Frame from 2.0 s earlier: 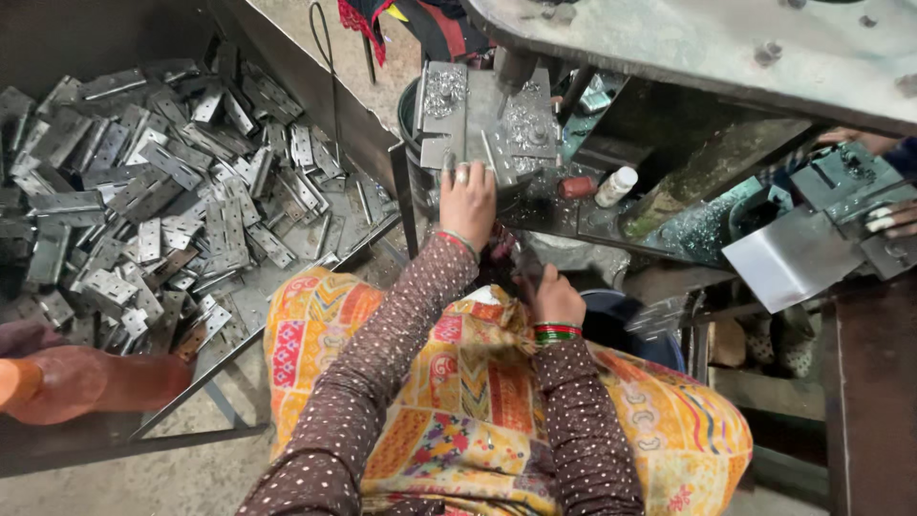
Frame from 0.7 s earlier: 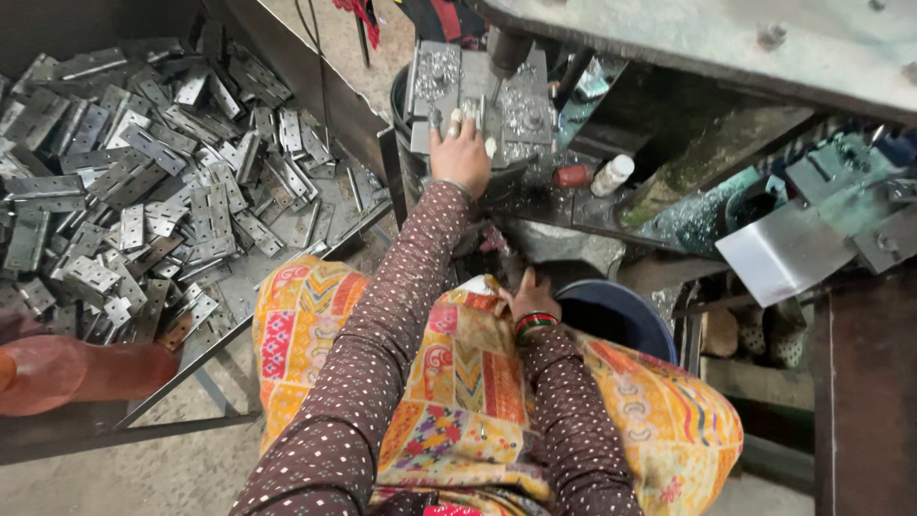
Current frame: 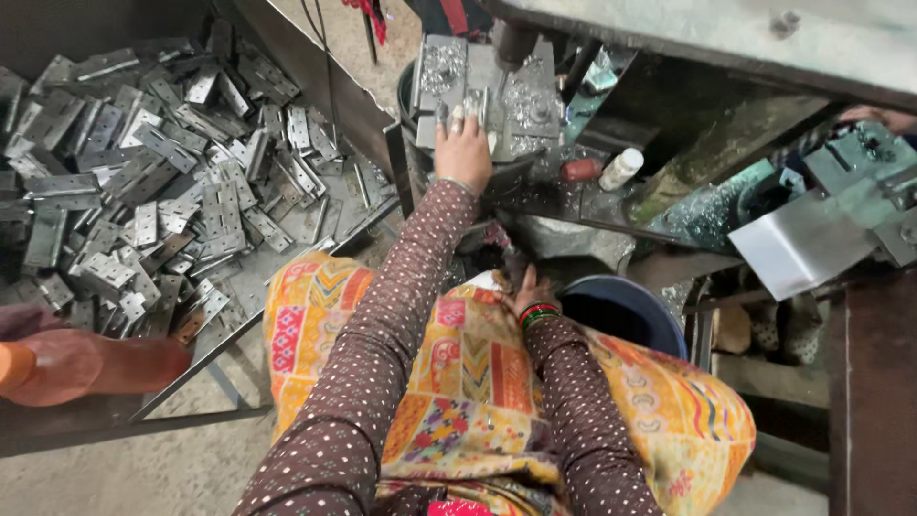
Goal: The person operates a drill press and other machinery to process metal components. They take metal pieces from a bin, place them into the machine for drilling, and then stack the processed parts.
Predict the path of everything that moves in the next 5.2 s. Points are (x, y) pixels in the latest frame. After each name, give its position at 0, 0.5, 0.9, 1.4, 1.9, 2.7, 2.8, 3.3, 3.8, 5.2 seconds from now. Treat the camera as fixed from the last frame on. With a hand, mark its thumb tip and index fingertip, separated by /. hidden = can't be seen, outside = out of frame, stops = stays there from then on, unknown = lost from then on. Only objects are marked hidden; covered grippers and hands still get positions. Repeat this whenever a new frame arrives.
steel hinge: (481, 109) (488, 93) (486, 90) (479, 79) stops
steel hinge: hidden hidden hidden hidden hidden hidden hidden hidden (217, 222) (479, 113)
cloth-wrapped drill press lever: (513, 264) (515, 264) (522, 257) (520, 257) (530, 252) (536, 256) (539, 258) (528, 256) (536, 258) (517, 256)
left hand: (481, 145)/(477, 131) (485, 133)/(484, 120) (482, 133)/(481, 126) (479, 131)/(480, 120) (451, 155)/(453, 142) (217, 220)/(206, 210) (219, 219)/(201, 202) (250, 229)/(236, 223) (234, 223)/(219, 218) (483, 146)/(477, 133)
right hand: (493, 295)/(535, 260) (495, 296)/(538, 260) (506, 299)/(550, 259) (513, 288)/(547, 261) (521, 282)/(556, 268) (534, 264)/(560, 261) (534, 266)/(560, 262) (524, 266)/(549, 258) (530, 262)/(555, 257) (507, 282)/(540, 268)

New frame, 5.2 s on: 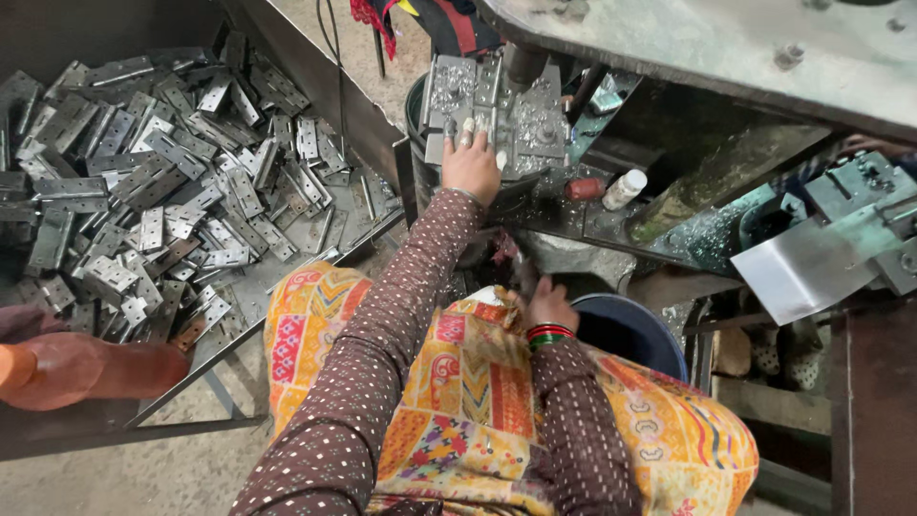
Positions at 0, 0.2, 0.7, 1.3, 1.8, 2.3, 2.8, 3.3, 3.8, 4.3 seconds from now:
steel hinge: (489, 129) (490, 123) (492, 114) (494, 104) (491, 89) (487, 147) (494, 117) (485, 153) (483, 125) (493, 110)
left hand: (493, 161)/(487, 149) (489, 158)/(486, 149) (490, 150)/(488, 143) (486, 145)/(487, 135) (491, 133)/(492, 126) (496, 193)/(490, 178) (504, 137)/(499, 129) (489, 199)/(477, 171) (483, 157)/(482, 146) (490, 152)/(489, 145)
right hand: (513, 297)/(546, 283) (502, 306)/(539, 277) (494, 306)/(539, 274) (500, 316)/(543, 281) (496, 313)/(538, 271) (519, 280)/(552, 279) (517, 276)/(550, 273) (515, 277)/(550, 274) (496, 303)/(535, 278) (499, 298)/(542, 287)

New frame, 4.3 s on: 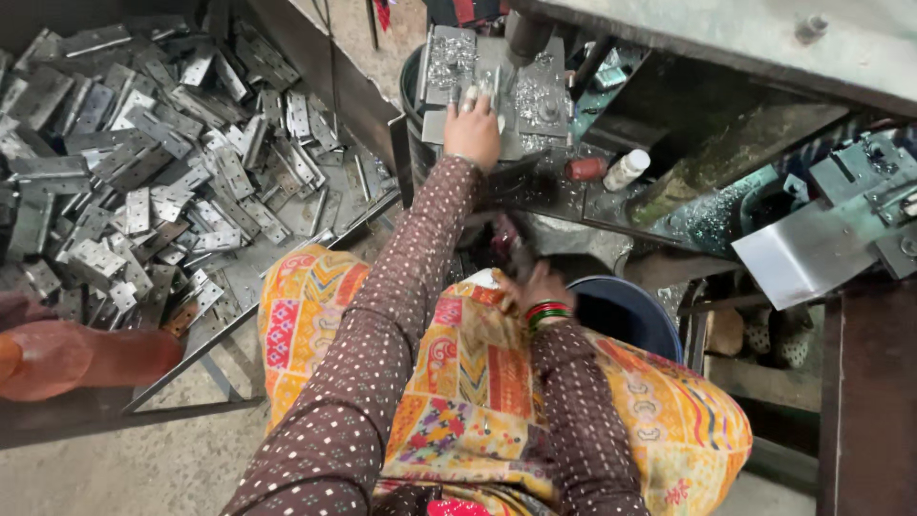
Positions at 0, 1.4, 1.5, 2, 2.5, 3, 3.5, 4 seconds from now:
steel hinge: (493, 89) (498, 69) stops
steel hinge: hidden hidden hidden (234, 172) (248, 178) (476, 129) (502, 127) (495, 129)
cloth-wrapped drill press lever: (520, 255) (522, 253) (535, 258) (545, 253) (547, 253) (541, 247) stops
left hand: (490, 132)/(489, 125) (477, 150)/(486, 137) (431, 157)/(435, 133) (258, 196)/(248, 188) (245, 193)/(204, 185) (458, 144)/(447, 116) (503, 172)/(502, 159) (504, 168)/(497, 168)
right hand: (500, 282)/(544, 271) (518, 286)/(548, 276) (531, 271)/(562, 267) (540, 263)/(568, 262) (543, 262)/(570, 261) (534, 257)/(561, 254) stops

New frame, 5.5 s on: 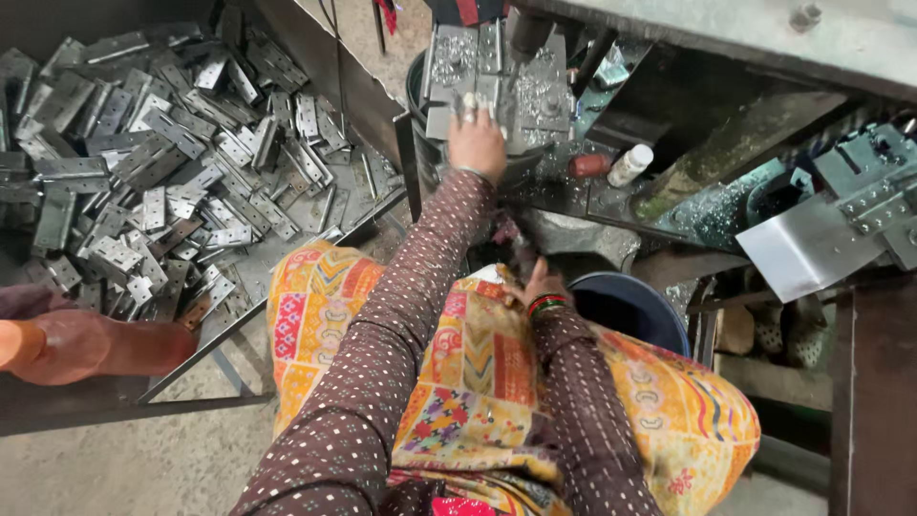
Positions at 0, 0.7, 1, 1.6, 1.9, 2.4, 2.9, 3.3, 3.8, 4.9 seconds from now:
steel hinge: (493, 100) (495, 89) (492, 92) (496, 68) (495, 68) (489, 138) (492, 94) (492, 115) (490, 103) (496, 81)
left hand: (494, 136)/(490, 123) (493, 131)/(490, 125) (491, 131)/(488, 119) (495, 114)/(492, 109) (493, 109)/(493, 105) (491, 158)/(491, 148) (490, 142)/(491, 119) (498, 146)/(492, 129) (490, 135)/(487, 122) (488, 128)/(487, 122)
right hand: (502, 280)/(548, 261) (502, 288)/(546, 261) (508, 276)/(546, 259) (504, 286)/(544, 260) (506, 289)/(541, 263) (539, 257)/(547, 250) (514, 259)/(549, 258) (518, 260)/(551, 254) (501, 286)/(542, 259) (505, 287)/(549, 256)

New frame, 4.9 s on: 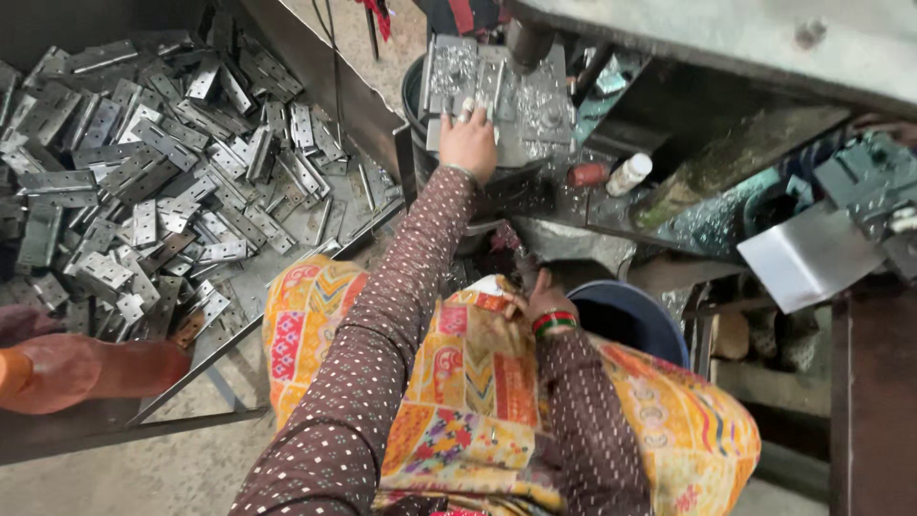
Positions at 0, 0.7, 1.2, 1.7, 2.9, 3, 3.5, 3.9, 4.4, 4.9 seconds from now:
steel hinge: hidden hidden hidden (225, 233) (464, 120) (464, 125) (469, 101) (474, 133) (494, 121) (495, 113)
cloth-wrapped drill press lever: (523, 264) (528, 251) (529, 264) (548, 260) (538, 257) (539, 259) (539, 258) (534, 258) (530, 258) (527, 261)
left hand: (487, 136)/(486, 129) (493, 131)/(494, 128) (442, 168)/(446, 148) (246, 252)/(254, 243) (462, 165)/(469, 141) (465, 159)/(453, 125) (459, 141)/(460, 99) (482, 173)/(463, 148) (497, 154)/(491, 138) (492, 148)/(490, 136)
right hand: (504, 294)/(548, 262) (518, 287)/(557, 270) (530, 275)/(560, 276) (541, 265)/(569, 265) (533, 265)/(560, 267) (532, 265)/(561, 265) (534, 265)/(560, 265) (531, 266)/(557, 264) (522, 275)/(554, 268) (512, 289)/(551, 277)

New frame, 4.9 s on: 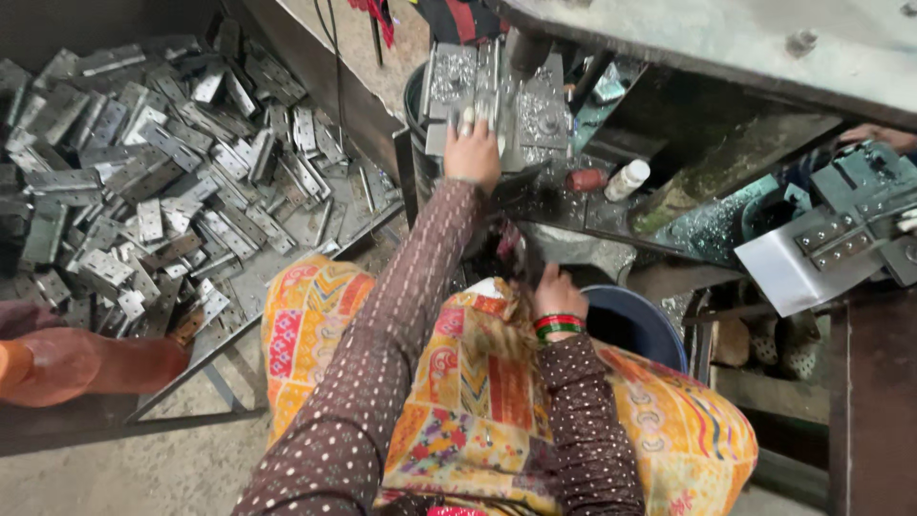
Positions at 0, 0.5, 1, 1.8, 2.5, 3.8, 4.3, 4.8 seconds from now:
steel hinge: (493, 113) (497, 102) (495, 97) (493, 144) (495, 123) (492, 108) (496, 124) (493, 124)
left hand: (490, 147)/(489, 136) (489, 143)/(489, 136) (489, 138)/(490, 132) (487, 181)/(486, 166) (489, 161)/(484, 131) (495, 157)/(489, 152) (497, 163)/(493, 158) (490, 164)/(489, 165)
right hand: (512, 288)/(552, 276) (511, 297)/(550, 271) (508, 299)/(549, 271) (535, 266)/(554, 270) (521, 269)/(557, 262) (508, 289)/(551, 258) (509, 286)/(553, 273) (522, 292)/(553, 273)

